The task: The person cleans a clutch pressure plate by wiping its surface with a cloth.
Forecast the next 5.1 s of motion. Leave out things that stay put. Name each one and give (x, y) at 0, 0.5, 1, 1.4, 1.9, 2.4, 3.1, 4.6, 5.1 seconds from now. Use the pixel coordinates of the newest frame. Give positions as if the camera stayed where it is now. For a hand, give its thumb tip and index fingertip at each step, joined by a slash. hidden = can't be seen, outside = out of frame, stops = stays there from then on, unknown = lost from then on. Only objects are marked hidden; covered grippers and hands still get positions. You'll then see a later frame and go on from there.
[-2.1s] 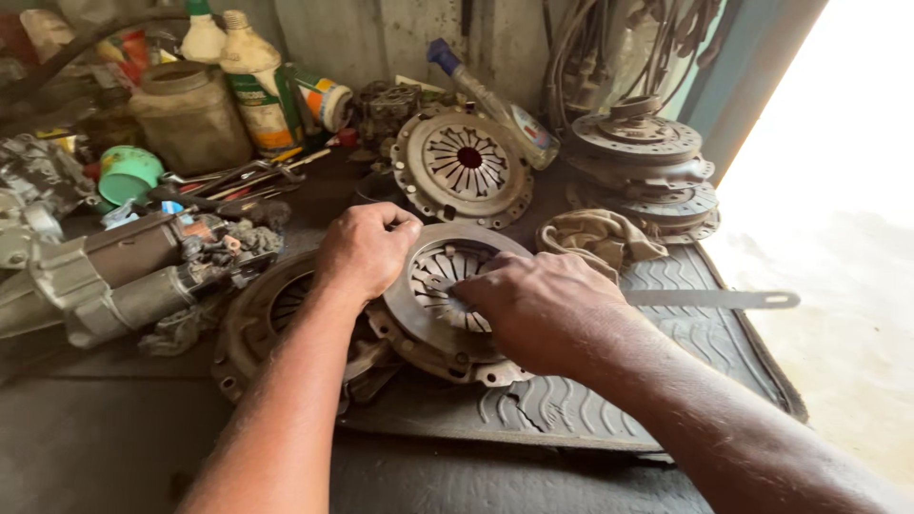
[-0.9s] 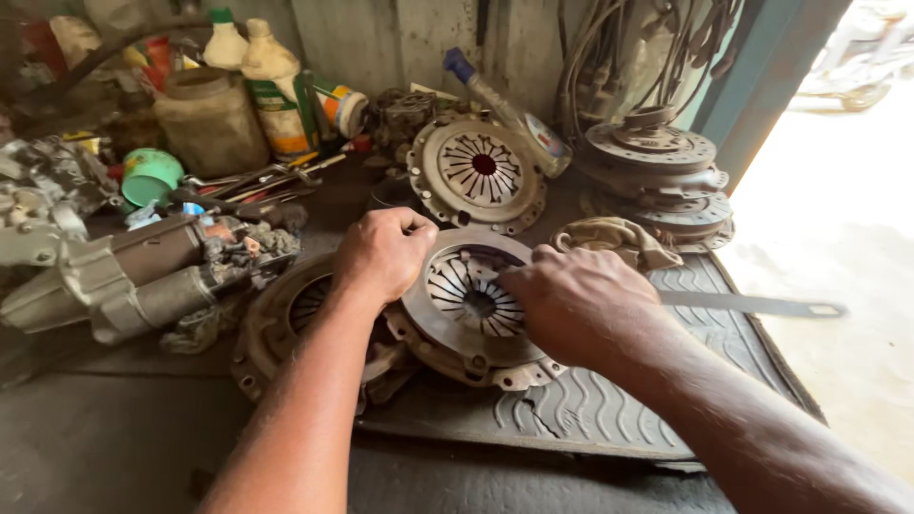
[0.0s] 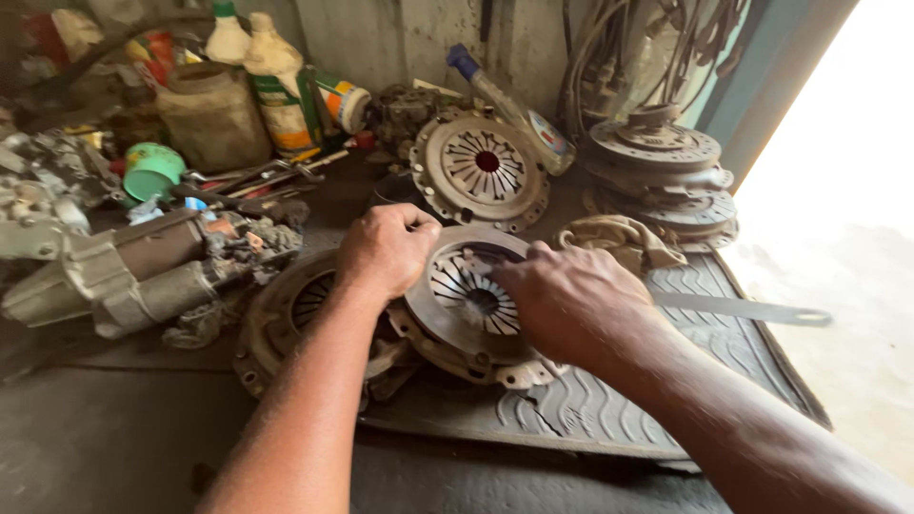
long flat metal blade: (660, 300) (654, 299) (686, 305) (628, 282) (627, 302) (633, 293) (643, 305) (664, 302) (678, 310)
right hand: (524, 286)/(503, 275) (517, 285)/(501, 287) (519, 311)/(529, 307) (552, 263)/(591, 274) (543, 301)/(567, 252) (520, 283)/(539, 240) (509, 287)/(460, 272) (520, 289)/(501, 291) (517, 309)/(500, 298)

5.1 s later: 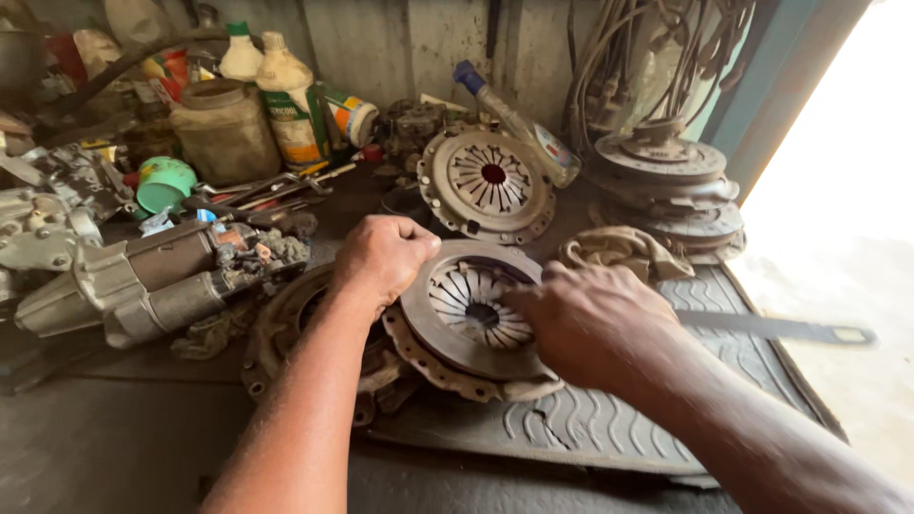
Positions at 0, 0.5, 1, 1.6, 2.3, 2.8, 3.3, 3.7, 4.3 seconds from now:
long flat metal blade: (685, 318) (688, 311) (681, 275) (657, 267) (661, 279) stops
dirty beige cloth rag: (600, 253) (600, 253) (600, 253) (600, 253) (465, 269) (452, 283) (491, 278) (511, 283) (495, 281)
right hand: (524, 316)/(507, 306) (544, 309)/(531, 316) (632, 264)/(616, 245) (584, 265)/(566, 248) (493, 248)/(486, 258) (450, 304)/(439, 280) (487, 289)/(483, 285) (471, 397)/(468, 343) (480, 378)/(460, 298)

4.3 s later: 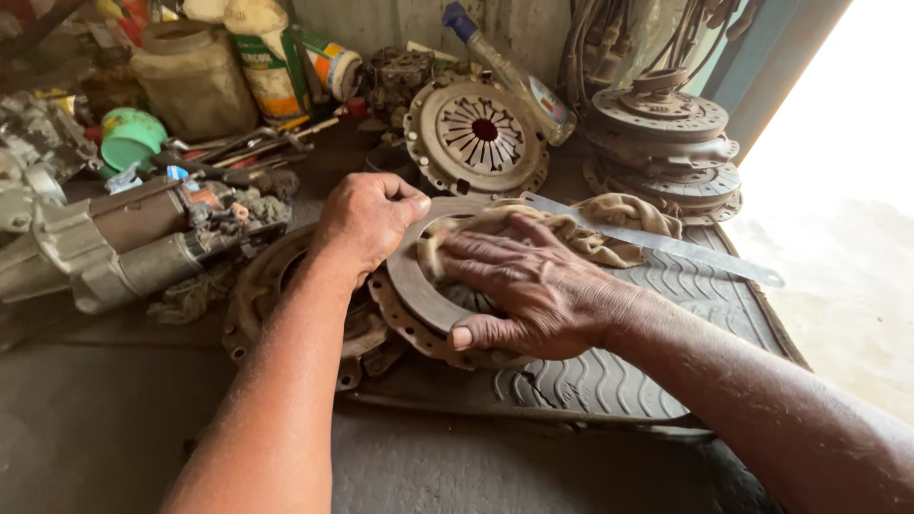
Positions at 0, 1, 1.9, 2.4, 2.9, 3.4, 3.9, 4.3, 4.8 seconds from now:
clutch pressure plate with smooth steel ring: (464, 283) (468, 279) (455, 270) (457, 268) (469, 272) (471, 268) (477, 277) (484, 271) (473, 260)
dirty beige cloth rag: (478, 236) (511, 235) (561, 231) (570, 222) (577, 234) (570, 230) (671, 146) (754, 123) (692, 121)
left hand: (425, 205)/(419, 204) (426, 200)/(421, 201) (433, 206)/(421, 201) (435, 202)/(426, 198) (445, 206)/(435, 203) (446, 203)/(439, 201) (463, 215)/(433, 191) (461, 208)/(454, 182) (429, 167)/(427, 153)
right hand: (463, 337)/(442, 253) (440, 335)/(436, 251) (485, 331)/(485, 270) (494, 322)/(495, 259) (539, 276)/(525, 254) (518, 287)/(493, 267) (611, 154)/(593, 156) (719, 89)/(695, 88) (578, 168)/(575, 163)

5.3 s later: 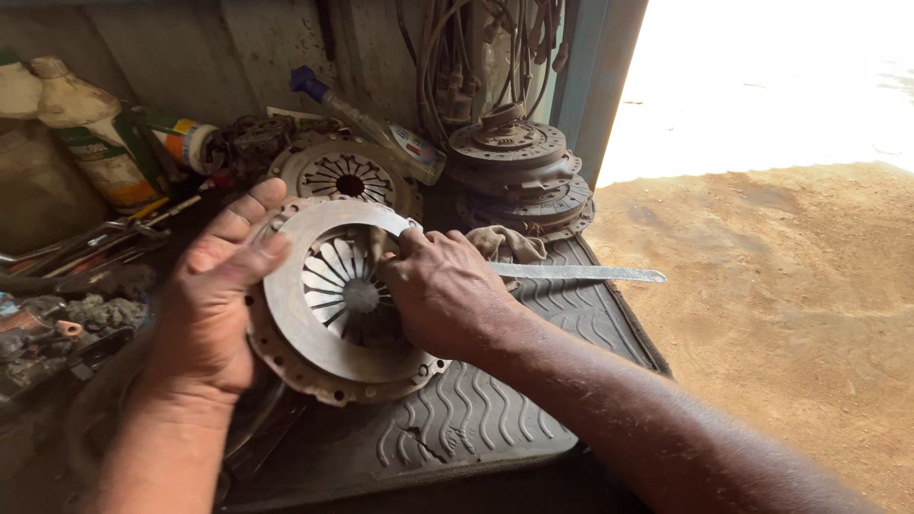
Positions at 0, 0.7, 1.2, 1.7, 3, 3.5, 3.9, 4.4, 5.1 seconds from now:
clutch pressure plate with smooth steel ring: (354, 300) (285, 299) (319, 257) (359, 249) (342, 213) (336, 225) (368, 211) (355, 229) (358, 234)
dirty beige cloth rag: (388, 254) (451, 246) (437, 279) (448, 283) (435, 274) (431, 270) (410, 234) (365, 262) (445, 248)
left hand: (277, 239)/(282, 191) (207, 245)/(212, 178) (314, 178)/(329, 120) (392, 164)/(384, 124) (322, 221)/(330, 195) (315, 221)/(328, 199) (352, 227)/(356, 182) (302, 251)/(323, 235) (308, 247)/(327, 228)
right hand: (408, 297)/(389, 273) (468, 212)/(454, 210) (443, 225)/(432, 219) (435, 241)/(435, 221) (428, 243)/(432, 233) (415, 226)/(425, 208) (417, 253)/(402, 229) (368, 280)/(367, 272) (432, 277)/(424, 236)

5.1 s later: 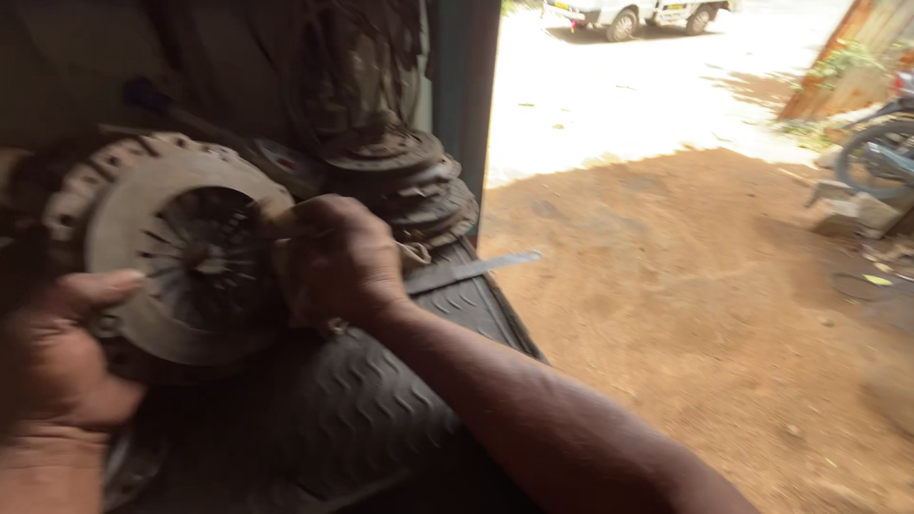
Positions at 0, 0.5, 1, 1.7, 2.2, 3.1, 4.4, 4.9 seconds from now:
clutch pressure plate with smooth steel ring: (186, 254) (166, 247) (159, 257) (154, 252) (171, 248) (175, 244) (177, 242) (158, 245)
dirty beige cloth rag: (293, 257) (173, 283) (267, 226) (168, 290) (284, 197) (189, 224) (199, 218) (189, 264)
left hand: (116, 277)/(146, 252) (86, 276)/(120, 240) (82, 274)/(123, 224) (82, 264)/(126, 224) (101, 261)/(128, 215) (105, 263)/(134, 223) (132, 264)/(149, 211) (85, 256)/(133, 225)
right hand: (281, 289)/(267, 247) (216, 315)/(163, 305) (276, 230)/(262, 208) (213, 284)/(191, 275) (279, 186)/(278, 180) (175, 363)/(172, 245) (188, 286)/(168, 226) (226, 323)/(179, 304)

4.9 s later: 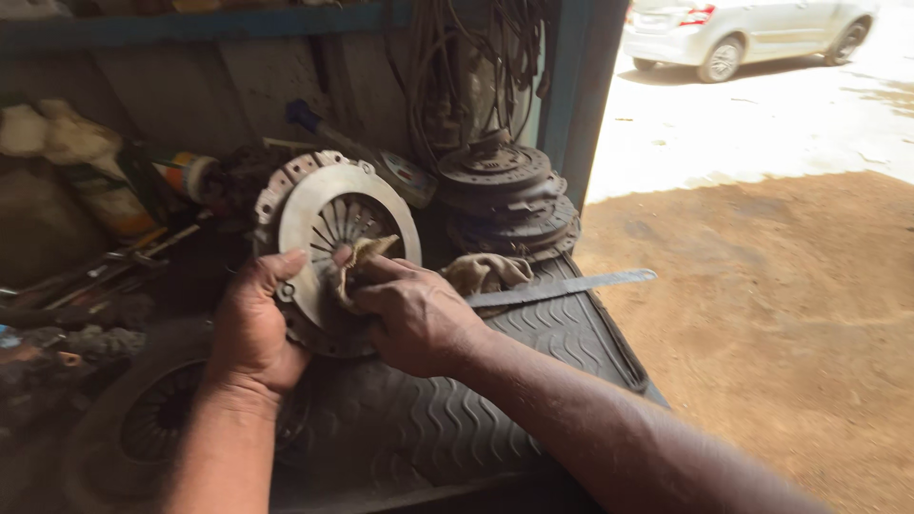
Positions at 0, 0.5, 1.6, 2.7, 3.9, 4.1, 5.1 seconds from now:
clutch pressure plate with smooth steel ring: (338, 253) (342, 258) (346, 239) (391, 241) (369, 246) (364, 238) (329, 257)
dirty beige cloth rag: (361, 270) (359, 241) (364, 236) (379, 288) (389, 290) (357, 262) (313, 316)
left hand: (293, 256)/(321, 235) (303, 259)/(320, 229) (304, 229)/(329, 203) (361, 244)/(378, 225) (339, 235)/(338, 239) (329, 218)/(326, 226) (263, 225)/(277, 242)
right hand: (382, 324)/(350, 303) (332, 344)/(347, 251) (316, 332)/(346, 259) (384, 310)/(383, 286) (373, 249)/(361, 239) (344, 287)/(347, 272) (348, 325)/(334, 319)

